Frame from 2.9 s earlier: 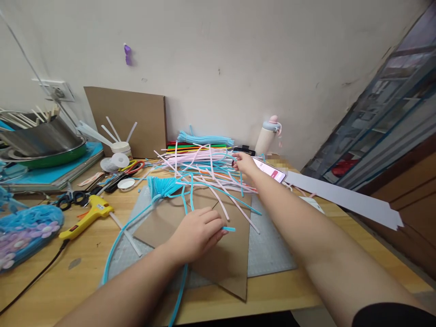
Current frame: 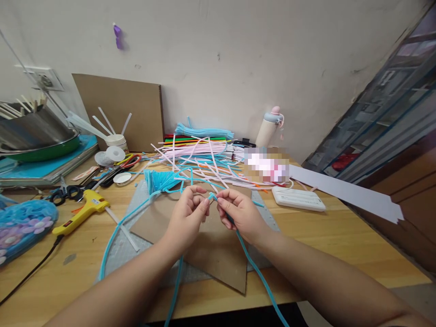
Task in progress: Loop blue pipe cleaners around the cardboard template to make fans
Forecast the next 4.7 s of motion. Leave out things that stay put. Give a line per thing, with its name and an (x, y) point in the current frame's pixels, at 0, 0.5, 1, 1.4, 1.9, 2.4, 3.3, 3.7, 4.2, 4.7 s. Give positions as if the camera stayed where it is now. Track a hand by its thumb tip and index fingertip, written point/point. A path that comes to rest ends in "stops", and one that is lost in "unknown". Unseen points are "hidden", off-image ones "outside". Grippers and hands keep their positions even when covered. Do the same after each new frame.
long blue pipe cleaner: (252, 263) (253, 263) (250, 267) (255, 261) (258, 260) (275, 261) (269, 274) (271, 205) (256, 252) (253, 191)
left hand: (210, 199)/(207, 193) (214, 202)/(212, 200) (212, 214)/(219, 215) (210, 212)/(216, 210) (209, 210)/(217, 206) (213, 212)/(220, 207) (213, 216)/(214, 215) (210, 224)/(213, 228) (212, 216)/(211, 216) (208, 225)/(212, 229)
right hand: (218, 198)/(217, 200) (216, 203)/(214, 207) (219, 203)/(219, 210) (216, 204)/(218, 207) (215, 205)/(217, 208) (217, 208)/(222, 212) (218, 212)/(222, 219) (222, 228)/(229, 234) (219, 213)/(220, 220) (222, 230)/(228, 236)

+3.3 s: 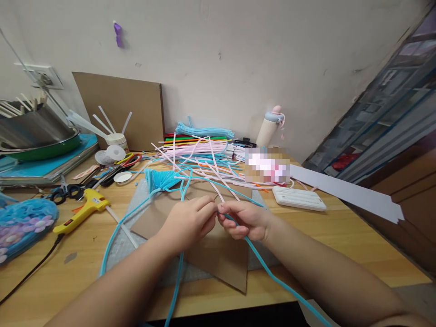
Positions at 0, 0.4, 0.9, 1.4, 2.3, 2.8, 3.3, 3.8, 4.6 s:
long blue pipe cleaner: (270, 273) (272, 204) (257, 252) (254, 191) (269, 199) (249, 231) (262, 261) (262, 269) (236, 185)
left hand: (214, 216)/(215, 214) (210, 224)/(214, 227) (213, 216)/(212, 215) (209, 224)/(213, 228) (209, 210)/(210, 214) (215, 217)/(220, 215) (214, 211)/(221, 210) (214, 219)/(214, 222) (212, 216)/(210, 224)
right hand: (219, 211)/(223, 218) (223, 228)/(229, 234) (220, 212)/(221, 219) (223, 229)/(229, 235) (224, 213)/(224, 218) (224, 213)/(224, 223) (223, 215)/(223, 220) (220, 216)/(223, 222) (221, 219)/(227, 223)

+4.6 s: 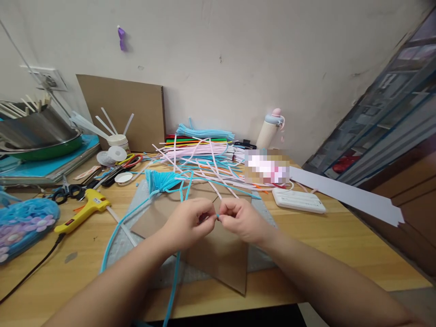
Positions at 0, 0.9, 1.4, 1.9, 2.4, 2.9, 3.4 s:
blue looped pipe cleaner fan: (161, 182) (162, 181) (163, 181) (164, 180) (149, 169) (175, 147) (207, 163)
long blue pipe cleaner: (235, 186) hidden hidden (394, 260) (394, 260) hidden (427, 278)
left hand: (212, 217)/(210, 225) (144, 191)/(150, 170) (166, 194)/(148, 166) (157, 189)/(142, 172) (137, 174)/(142, 173) (150, 151)/(161, 149) (193, 179)/(200, 186)

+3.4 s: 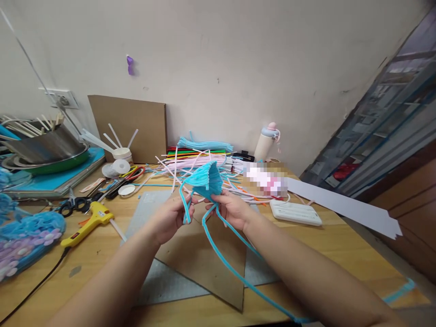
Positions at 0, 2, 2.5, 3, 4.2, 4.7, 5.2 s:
blue looped pipe cleaner fan: (206, 180) (174, 246) (174, 247) (170, 262) (168, 263) (170, 261) (166, 263)
long blue pipe cleaner: (392, 298) (322, 253) (318, 248) (348, 249) (355, 269) (356, 283) (353, 277)
small cardboard template: (200, 214) (200, 214) (200, 214) (200, 214) (235, 225) (239, 244) (228, 241)
left hand: (193, 196)/(199, 202) (192, 215)/(194, 214) (193, 219)/(194, 221) (197, 238)/(200, 239) (196, 229)/(198, 230) (194, 220)/(194, 222) (193, 224)/(193, 228)

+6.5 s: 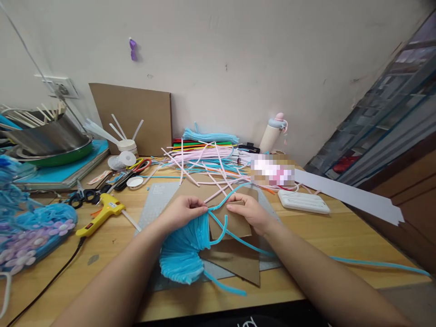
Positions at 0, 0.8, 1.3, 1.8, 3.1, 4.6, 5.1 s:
blue looped pipe cleaner fan: (184, 248) (186, 237) (190, 234) (195, 233) (194, 239) (178, 277) (178, 267)
long blue pipe cleaner: (358, 263) (346, 246) (339, 245) (346, 252) (351, 259) hidden (254, 211)
small cardboard template: (229, 223) (218, 214) (217, 204) (218, 199) (219, 199) (240, 241) (226, 242)
left hand: (209, 209)/(207, 213) (201, 198)/(197, 205) (202, 196)/(198, 201) (200, 193)/(198, 197) (202, 195)/(199, 199) (212, 222)/(209, 224) (211, 222)/(205, 227)
right hand: (227, 207)/(226, 205) (229, 206)/(231, 206) (217, 217)/(215, 220) (215, 212)/(219, 217) (214, 214)/(225, 221) unknown

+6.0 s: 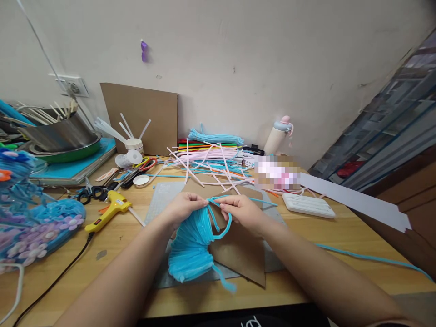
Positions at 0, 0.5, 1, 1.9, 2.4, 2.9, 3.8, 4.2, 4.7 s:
blue looped pipe cleaner fan: (191, 246) (195, 244) (198, 241) (198, 231) (186, 242) (180, 268) (193, 244) (191, 229) (189, 232)
long blue pipe cleaner: (358, 256) (364, 269) (345, 252) (350, 254) (358, 263) (401, 266) (330, 223) (329, 235) (333, 229)
small cardboard template: (233, 225) (233, 222) (233, 208) (224, 197) (224, 203) (240, 247) (229, 202) (215, 186) (216, 190)
left hand: (211, 202)/(208, 208) (212, 201)/(208, 206) (212, 201)/(209, 198) (206, 194)/(202, 196) (204, 197)/(200, 199) (218, 226)/(217, 226) (207, 199)/(202, 202) (196, 187)/(193, 192) (197, 188)/(193, 193)
right hand: (221, 207)/(212, 207) (223, 212)/(211, 203) (221, 213)/(217, 219) (222, 215)/(218, 217) (217, 226)/(217, 233) (220, 219)/(223, 224) (225, 215)/(215, 211) (222, 213)/(221, 219) (219, 217)/(218, 223)

